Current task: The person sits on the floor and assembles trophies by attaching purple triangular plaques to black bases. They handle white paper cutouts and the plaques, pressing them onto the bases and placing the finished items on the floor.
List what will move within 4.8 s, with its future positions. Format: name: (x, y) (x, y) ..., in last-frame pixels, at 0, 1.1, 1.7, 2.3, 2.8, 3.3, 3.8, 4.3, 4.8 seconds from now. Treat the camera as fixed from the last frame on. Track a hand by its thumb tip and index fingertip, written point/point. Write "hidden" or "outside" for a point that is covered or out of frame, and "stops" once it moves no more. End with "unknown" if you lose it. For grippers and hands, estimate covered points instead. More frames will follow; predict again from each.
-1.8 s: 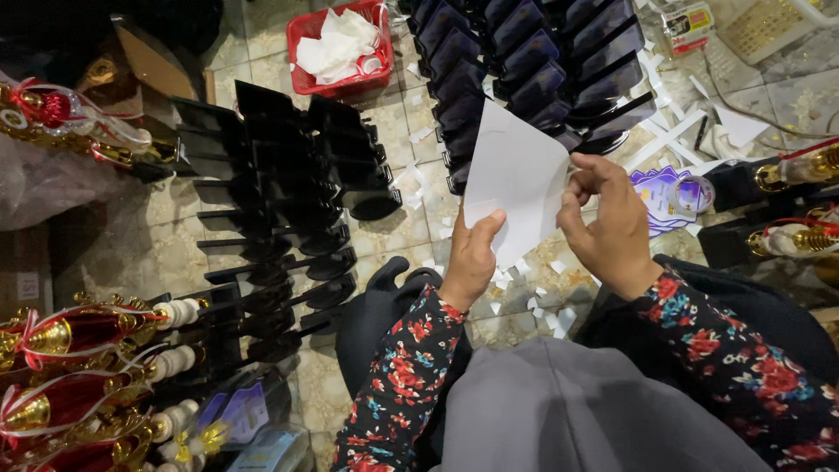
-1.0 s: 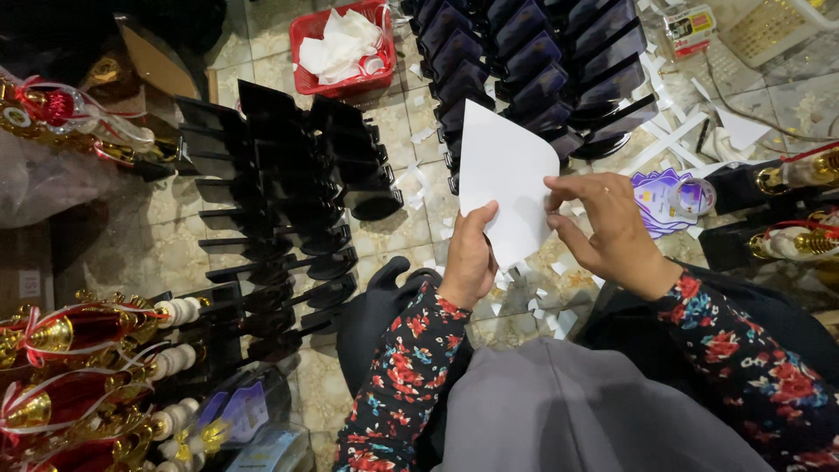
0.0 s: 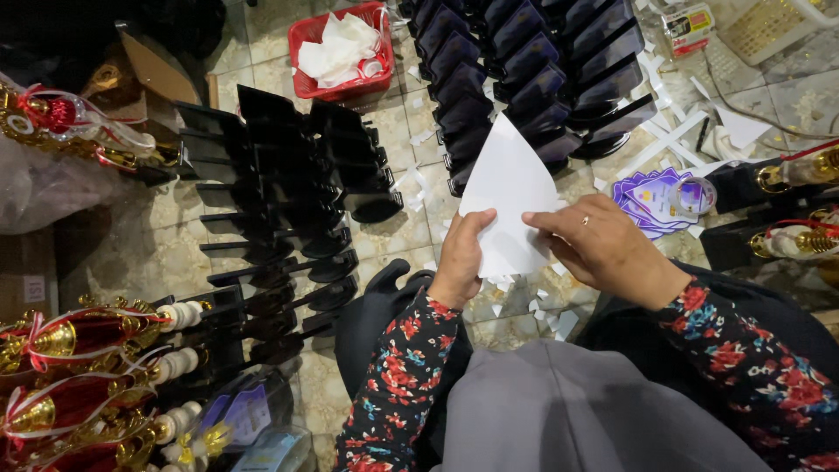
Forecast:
purple plaque sticker with white backing: (509, 199) (504, 171) (511, 186) (501, 172) (494, 166) (496, 171) (507, 177) (518, 176) (523, 178)
left hand: (489, 214)/(491, 203) (501, 200)/(489, 192) (510, 206)/(497, 202) (506, 202)/(490, 196) (492, 192)/(477, 190) (504, 203)/(491, 199) (510, 200)/(494, 190) (510, 213)/(505, 197) (503, 212)/(503, 196)
right hand: (549, 233)/(534, 218) (522, 246)/(526, 214) (522, 245)/(525, 229) (525, 234)/(529, 215) (524, 229)/(527, 212) (523, 230)/(525, 227) (531, 231)/(539, 229) (526, 241)/(535, 236) (527, 244)/(523, 244)

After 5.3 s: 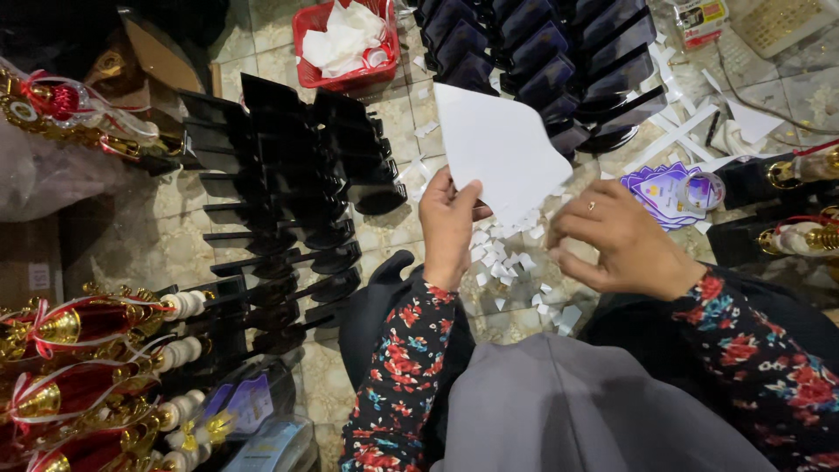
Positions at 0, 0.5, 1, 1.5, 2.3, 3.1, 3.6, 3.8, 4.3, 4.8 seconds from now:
purple plaque sticker with white backing: (501, 151) (558, 161) (563, 165) (554, 160) (540, 158) (544, 154) (562, 161) (555, 159) (516, 175) (555, 194)
left hand: (475, 185)/(472, 168) (533, 204)/(536, 192) (530, 209)/(537, 199) (527, 207)/(532, 194) (512, 202)/(518, 190) (528, 204)/(531, 192) (536, 213)/(541, 200) (531, 211)/(538, 198) (484, 177)/(488, 169) (511, 190)/(505, 179)
right hand: (547, 253)/(557, 243) (547, 201)/(561, 189) (550, 202)/(560, 194) (549, 192)/(558, 187) (543, 204)/(551, 204) (545, 188)/(552, 189) (554, 190)/(562, 193) (553, 198)/(560, 199) (524, 230)/(524, 225) (545, 220)/(549, 188)

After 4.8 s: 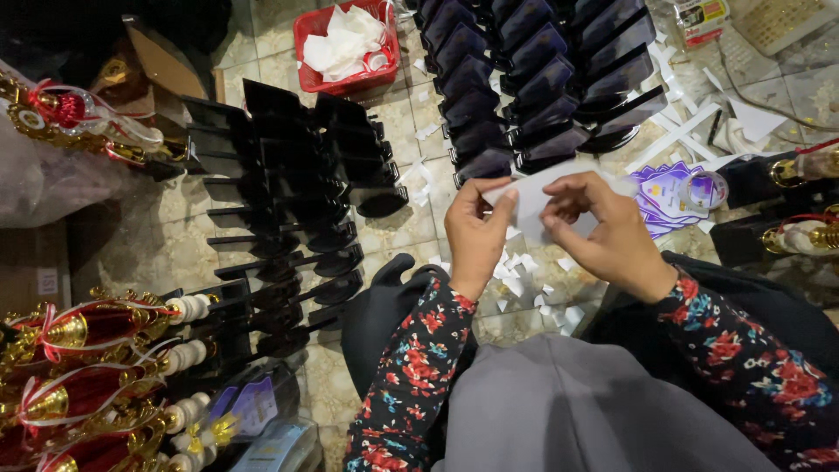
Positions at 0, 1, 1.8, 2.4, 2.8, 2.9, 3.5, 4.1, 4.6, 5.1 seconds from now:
purple plaque sticker with white backing: (553, 197) (579, 142) (575, 130) (565, 136) (546, 143) (547, 149) (565, 151) (530, 194) (545, 220) (540, 213)
left hand: (510, 193)/(504, 181) (521, 213)/(508, 171) (521, 204)/(489, 161) (524, 213)/(495, 165) (520, 209)/(483, 166) (521, 213)/(488, 168) (518, 206)/(522, 179) (523, 220)/(509, 164) (546, 236)/(527, 162) (503, 195)/(506, 191)
right hand: (543, 222)/(547, 191) (539, 207)/(536, 202) (545, 195)/(551, 184) (544, 198)/(546, 181) (535, 194)/(542, 190) (533, 193)/(541, 193) (540, 200)/(545, 180) (557, 204)/(561, 202) (584, 200)/(583, 198) (649, 142)/(653, 150)

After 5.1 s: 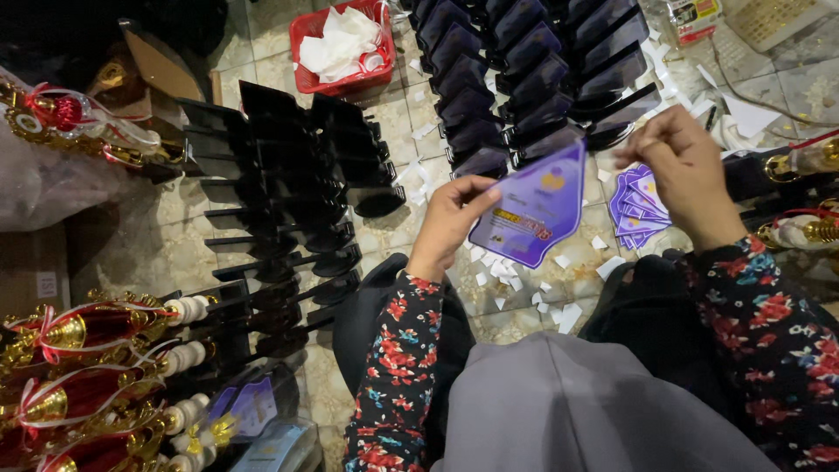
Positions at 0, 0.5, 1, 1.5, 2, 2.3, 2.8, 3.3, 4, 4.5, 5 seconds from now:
purple plaque sticker with white backing: (535, 210) (551, 224) (530, 186) (538, 173) (554, 167) (545, 167) (526, 252) (558, 159) (551, 168) stops
black trophy base: (378, 199) (378, 199) (378, 199) (378, 199) (376, 200) (406, 212) (520, 224) (552, 191) (540, 189) stops
left hand: (498, 193)/(500, 188) (512, 205)/(513, 205) (486, 188)/(488, 180) (480, 198)/(417, 169) (350, 209)/(355, 199) (391, 203)/(384, 194) (500, 161)/(491, 158) (526, 214)/(521, 172) (494, 197)/(509, 182) (492, 196)/(508, 177) (491, 201)/(503, 179)
right hand: (641, 137)/(644, 145) (593, 164)/(580, 144) (574, 197)/(576, 188) (572, 155)/(572, 144) (588, 159)/(592, 144) (589, 169)/(595, 164) (560, 237)/(566, 235) (611, 167)/(621, 179) (600, 165)/(603, 174) stops

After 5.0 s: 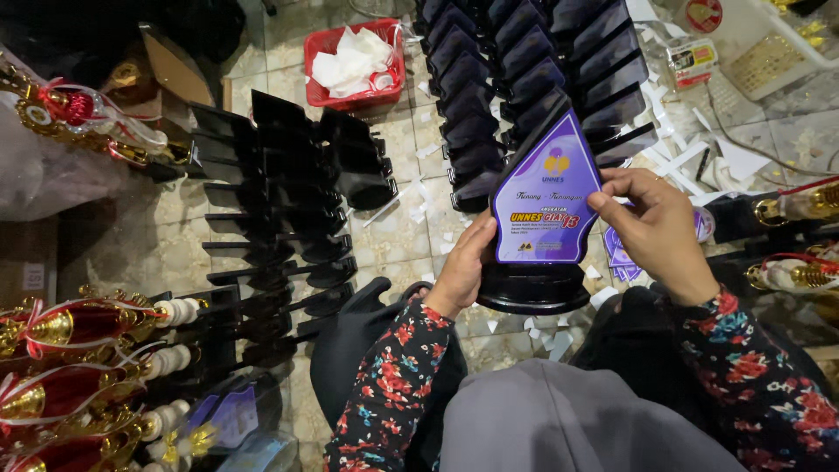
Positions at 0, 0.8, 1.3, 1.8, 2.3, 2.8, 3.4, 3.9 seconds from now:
purple plaque sticker with white backing: (548, 199) (544, 197) (542, 204) (545, 211) (588, 291) (512, 260) (481, 221) (483, 218)
black trophy base: (541, 215) (539, 216) (538, 221) (542, 225) (585, 288) (512, 259) (482, 222) (477, 221)
left hand: (493, 223)/(506, 203) (503, 229)/(512, 206) (502, 232)/(509, 211) (519, 265)/(506, 212) (538, 313)/(550, 280) (518, 336)/(519, 306) (515, 330)/(516, 299) (535, 329)/(535, 294)
right hand: (595, 196)/(600, 204) (591, 198)/(595, 205) (583, 205)/(626, 207) (558, 273)/(557, 259) (634, 267)/(602, 257) (516, 256)/(513, 240) (484, 217)/(478, 207) (554, 230)/(563, 218)

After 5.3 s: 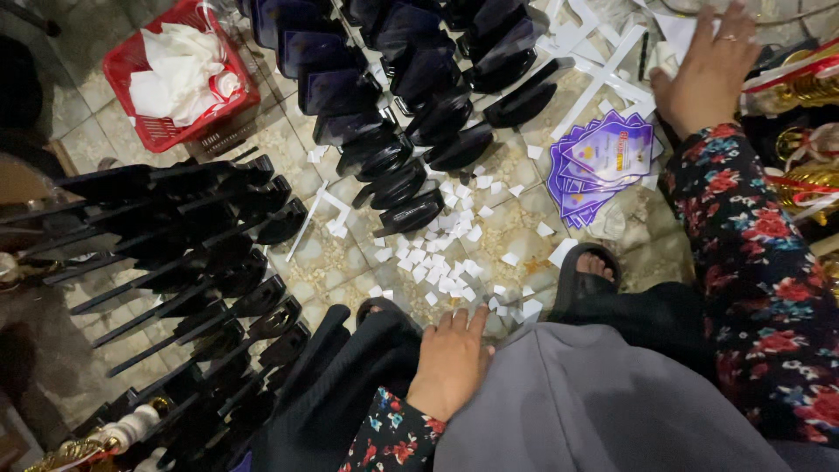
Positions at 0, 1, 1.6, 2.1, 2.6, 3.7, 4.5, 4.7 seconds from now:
purple plaque sticker with white backing: (613, 149) (605, 156) (471, 411) (377, 380) (336, 370) (367, 337) (350, 341) (323, 340)
left hand: (492, 350)/(483, 305) (488, 356)/(484, 310) (430, 367)/(408, 301) (378, 387)/(399, 325) (371, 359)/(370, 309) (395, 318)/(411, 301) (349, 322)/(352, 287) (335, 310)/(330, 268)
right hand: (656, 69)/(707, 8) (603, 159)/(609, 141) (487, 352)/(472, 325) (424, 347)/(427, 281) (373, 357)/(351, 342) (392, 338)/(374, 328) (404, 310)/(401, 285) (387, 316)/(350, 321)

